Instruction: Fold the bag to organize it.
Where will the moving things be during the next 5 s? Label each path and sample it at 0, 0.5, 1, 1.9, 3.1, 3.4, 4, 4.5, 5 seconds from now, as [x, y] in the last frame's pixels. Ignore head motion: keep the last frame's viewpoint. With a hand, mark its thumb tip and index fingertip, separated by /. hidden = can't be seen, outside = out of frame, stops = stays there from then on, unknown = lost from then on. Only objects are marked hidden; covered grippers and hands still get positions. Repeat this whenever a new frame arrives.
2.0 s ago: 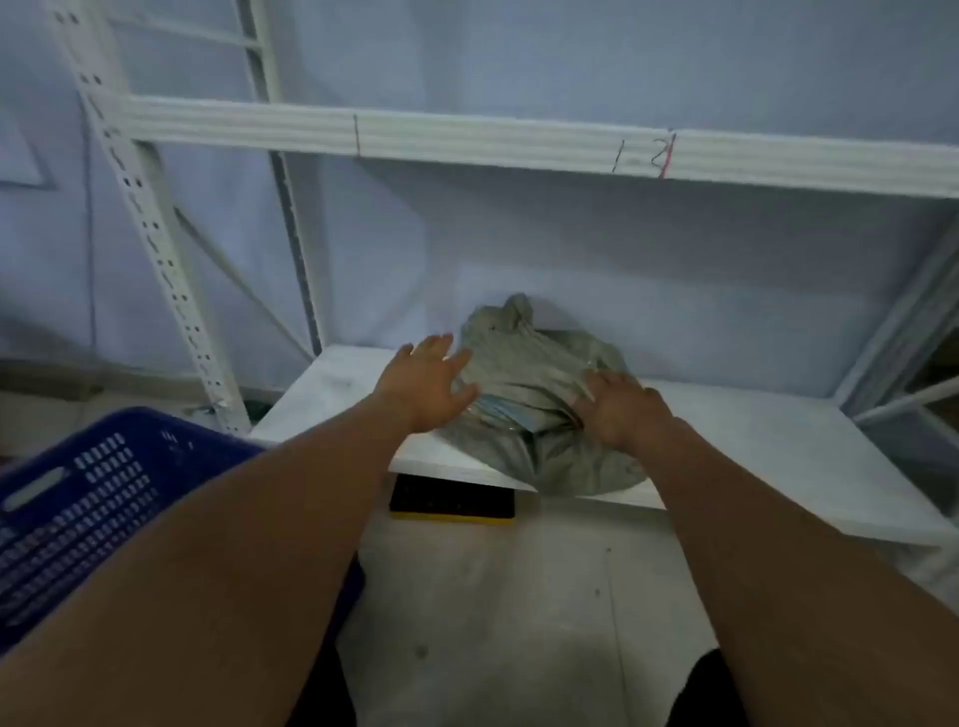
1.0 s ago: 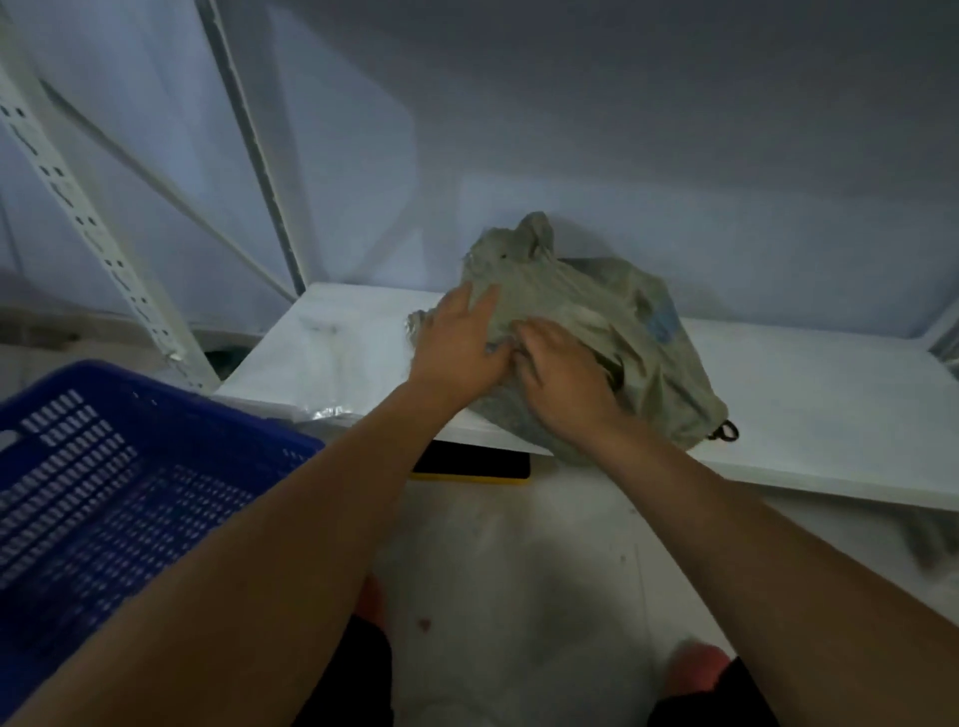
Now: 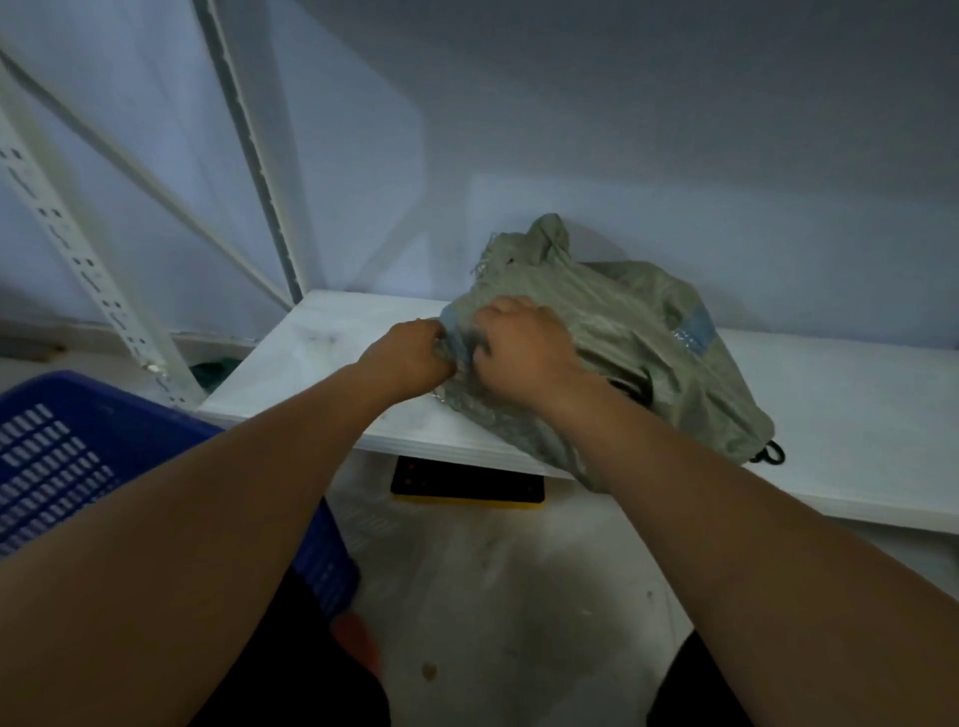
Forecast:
green woven sack with blue stripe: [602, 352] [587, 359] [572, 356] [584, 353] [621, 382] [623, 380] [616, 381] [614, 351] [614, 360]
left hand: [454, 357]/[449, 347] [381, 413]/[370, 412] [452, 260]/[480, 276] [532, 272]/[528, 280] [472, 273]/[464, 284] [550, 287]/[512, 292] [492, 335]/[481, 333] [507, 280]/[490, 265] [503, 283]/[483, 266]
right hand: [485, 342]/[485, 330] [567, 319]/[596, 285] [558, 343]/[563, 338] [609, 283]/[594, 289] [786, 317]/[788, 299] [746, 359]/[734, 336] [707, 340]/[698, 371] [763, 330]/[764, 322] [744, 312]/[759, 304]

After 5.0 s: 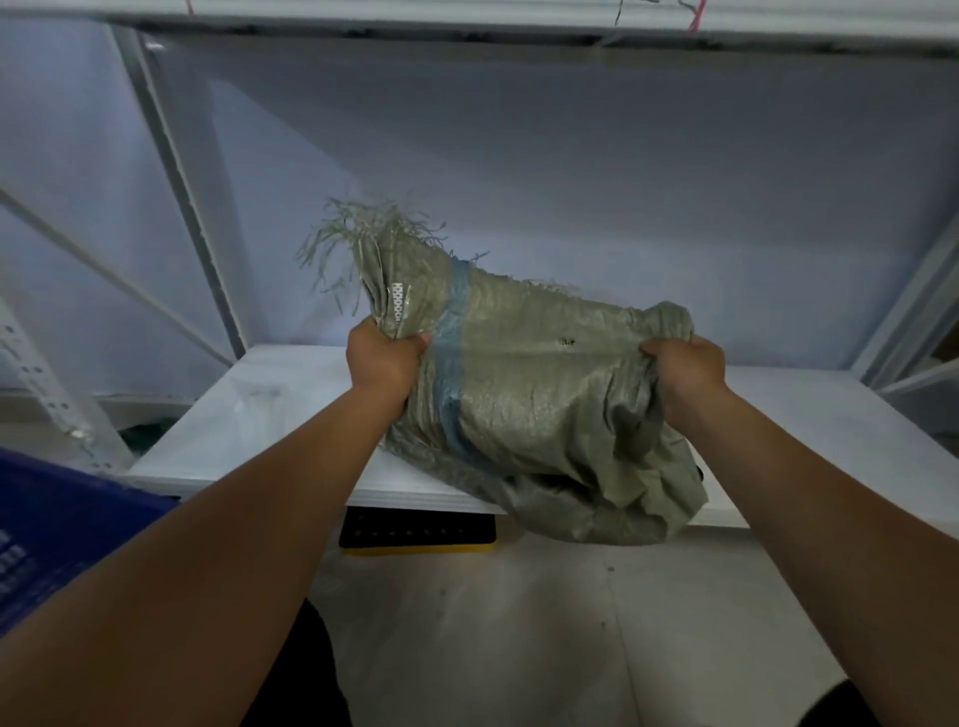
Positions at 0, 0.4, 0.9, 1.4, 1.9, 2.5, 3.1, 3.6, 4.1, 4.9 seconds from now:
green woven sack with blue stripe: [532, 397] [534, 412] [533, 417] [531, 373] [517, 385] [552, 384] [556, 392] [550, 368] [530, 384] [518, 413]
left hand: [428, 334]/[410, 319] [441, 329]/[413, 320] [424, 351]/[392, 349] [535, 303]/[545, 340] [464, 286]/[499, 279] [550, 320]/[552, 327] [575, 335]/[553, 338] [581, 331]/[573, 305] [574, 307]/[536, 307] [441, 284]/[425, 298]
right hand: [639, 348]/[649, 342] [594, 342]/[618, 341] [627, 370]/[637, 360] [510, 298]/[497, 294] [548, 357]/[536, 340] [593, 295]/[539, 318] [569, 336]/[559, 311] [566, 287]/[555, 284] [501, 403]/[492, 352] [524, 447]/[523, 424]

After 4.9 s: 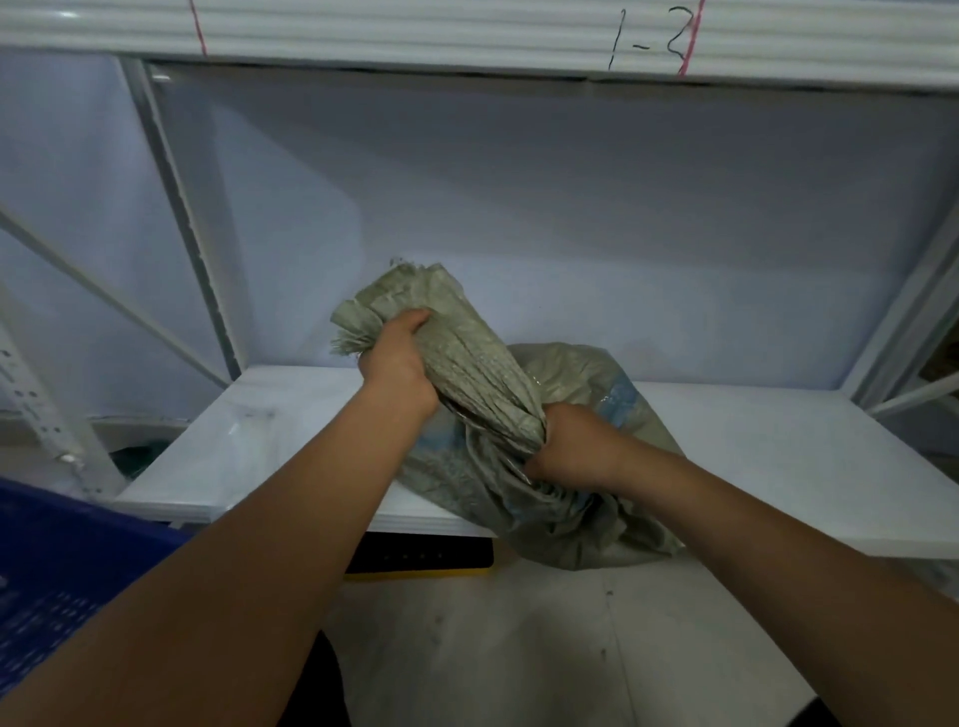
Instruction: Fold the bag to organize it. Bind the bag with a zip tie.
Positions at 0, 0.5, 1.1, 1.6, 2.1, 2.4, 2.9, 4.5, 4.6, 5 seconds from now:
green woven sack with blue stripe: [517, 435] [524, 441] [524, 439] [530, 446] [533, 452] [539, 447] [538, 413] [509, 427] stops
white zip tie: hidden hidden hidden [331, 474] [331, 474] [331, 474] [331, 474] [331, 474] [331, 474] [344, 442]
right hand: [524, 469]/[523, 446] [555, 442]/[560, 438] [556, 433]/[557, 429] [564, 430]/[562, 428] [575, 429]/[567, 429] [593, 412]/[593, 416] [549, 388]/[543, 370] [500, 390]/[514, 385] stops

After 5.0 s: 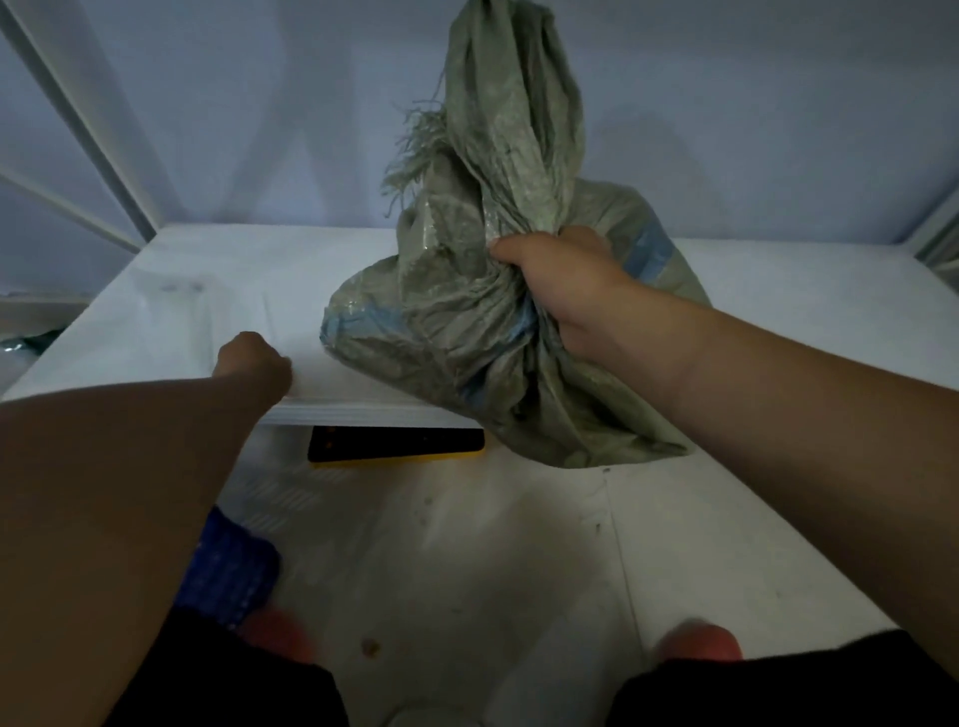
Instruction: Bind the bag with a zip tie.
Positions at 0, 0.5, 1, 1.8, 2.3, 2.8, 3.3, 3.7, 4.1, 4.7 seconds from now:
green woven sack with blue stripe: [509, 292] [516, 295] [570, 274] [566, 267] [566, 266] [565, 262] [579, 262] [577, 260] [571, 262] [566, 273]
white zip tie: [268, 322] [304, 263] [392, 48] [498, 128] [540, 172] [556, 98] [545, 104] outside [501, 28] [558, 80]
left hand: [285, 363]/[270, 372] [289, 307]/[289, 298] [453, 95]/[443, 144] [463, 142]/[444, 194] [507, 198]/[515, 219] [505, 153]/[493, 176] [499, 119]/[495, 189] [503, 103]/[521, 116] [527, 116]/[541, 137] [532, 125]/[561, 173]
right hand: [492, 245]/[514, 240] [478, 251]/[494, 246] [589, 143]/[604, 142] [544, 149]/[544, 130] [552, 154]/[556, 143] [572, 140]/[574, 137] [572, 128]/[575, 119] [549, 146]/[550, 145] [564, 132]/[532, 151] [552, 121]/[523, 142]

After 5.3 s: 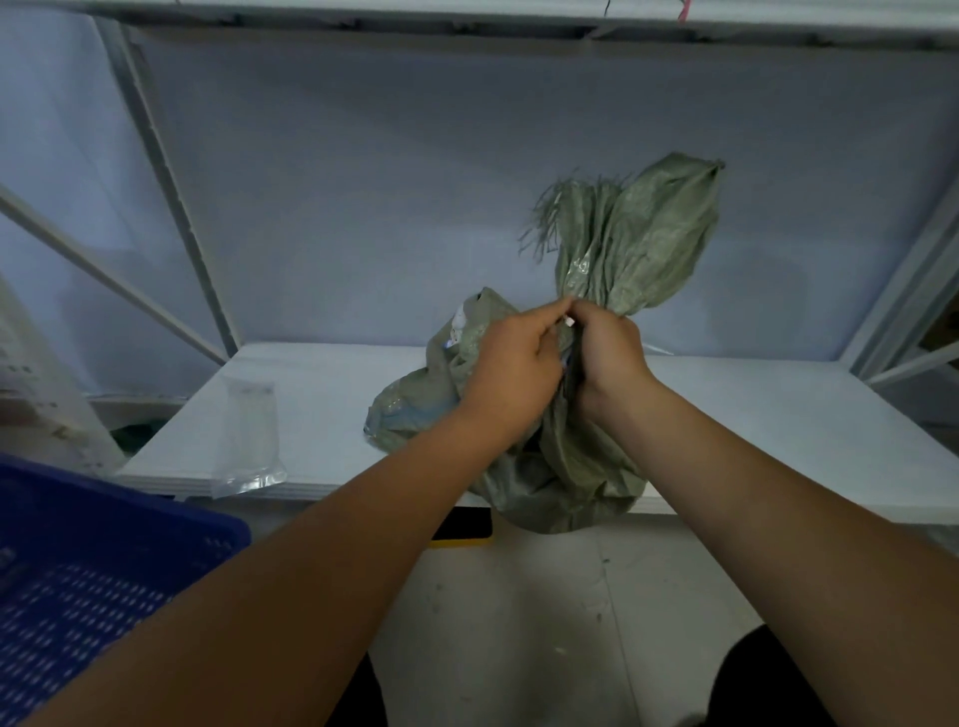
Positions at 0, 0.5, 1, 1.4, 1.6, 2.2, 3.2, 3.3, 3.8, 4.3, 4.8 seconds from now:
green woven sack with blue stripe: [547, 387] [541, 385] [538, 384] [537, 385] [532, 386] [526, 391] [516, 406] [519, 405] [523, 390] [522, 403] [522, 411]
white zip tie: [569, 321] [530, 309] [513, 312] [554, 330] [542, 321] [490, 303] [454, 311] [457, 311] [461, 307] [556, 296] [503, 303]
left hand: [549, 325]/[567, 292] [547, 300]/[538, 321] [544, 306]/[535, 278] [573, 326]/[550, 286] [565, 324]/[553, 293] [525, 318]/[536, 315] [494, 329]/[507, 334] [500, 327]/[517, 332] [500, 319]/[528, 327] [496, 319]/[517, 333] [499, 319]/[513, 338]
right hand: [562, 308]/[554, 305] [546, 302]/[533, 302] [551, 300]/[544, 294] [552, 298]/[547, 294] [547, 294]/[528, 299] [522, 301]/[520, 305] [548, 351]/[535, 358] [539, 357]/[525, 367] [525, 326]/[507, 344] [543, 302]/[546, 342] [528, 308]/[518, 293]

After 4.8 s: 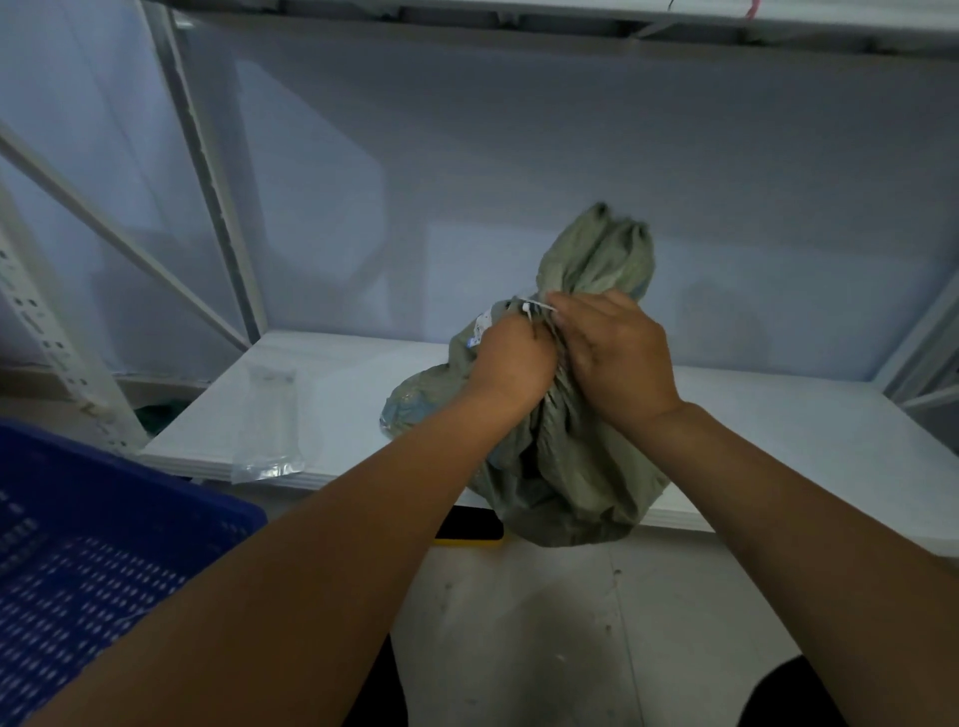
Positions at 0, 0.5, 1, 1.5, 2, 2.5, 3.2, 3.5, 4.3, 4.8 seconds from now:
green woven sack with blue stripe: [551, 417] [546, 427] [542, 426] [544, 429] [546, 428] [551, 431] [542, 422] [548, 414] [564, 394] [562, 402]
white zip tie: [538, 304] [533, 312] [533, 311] [534, 315] [531, 322] [545, 339] [547, 337] [548, 327] [552, 300] [559, 319]
left hand: [532, 321]/[545, 341] [524, 317]/[538, 352] [524, 318]/[537, 353] [525, 321]/[537, 355] [528, 345]/[538, 365] [539, 359]/[545, 367] [524, 318]/[518, 361] [538, 315]/[537, 359] [570, 293]/[575, 284] [584, 315]/[590, 311]
right hand: [565, 312]/[554, 295] [577, 327]/[547, 285] [576, 327]/[549, 288] [574, 329]/[548, 293] [570, 343]/[541, 301] [580, 353]/[547, 314] [568, 338]/[584, 336] [563, 299]/[522, 331] [573, 297]/[547, 297] [579, 300]/[549, 303]

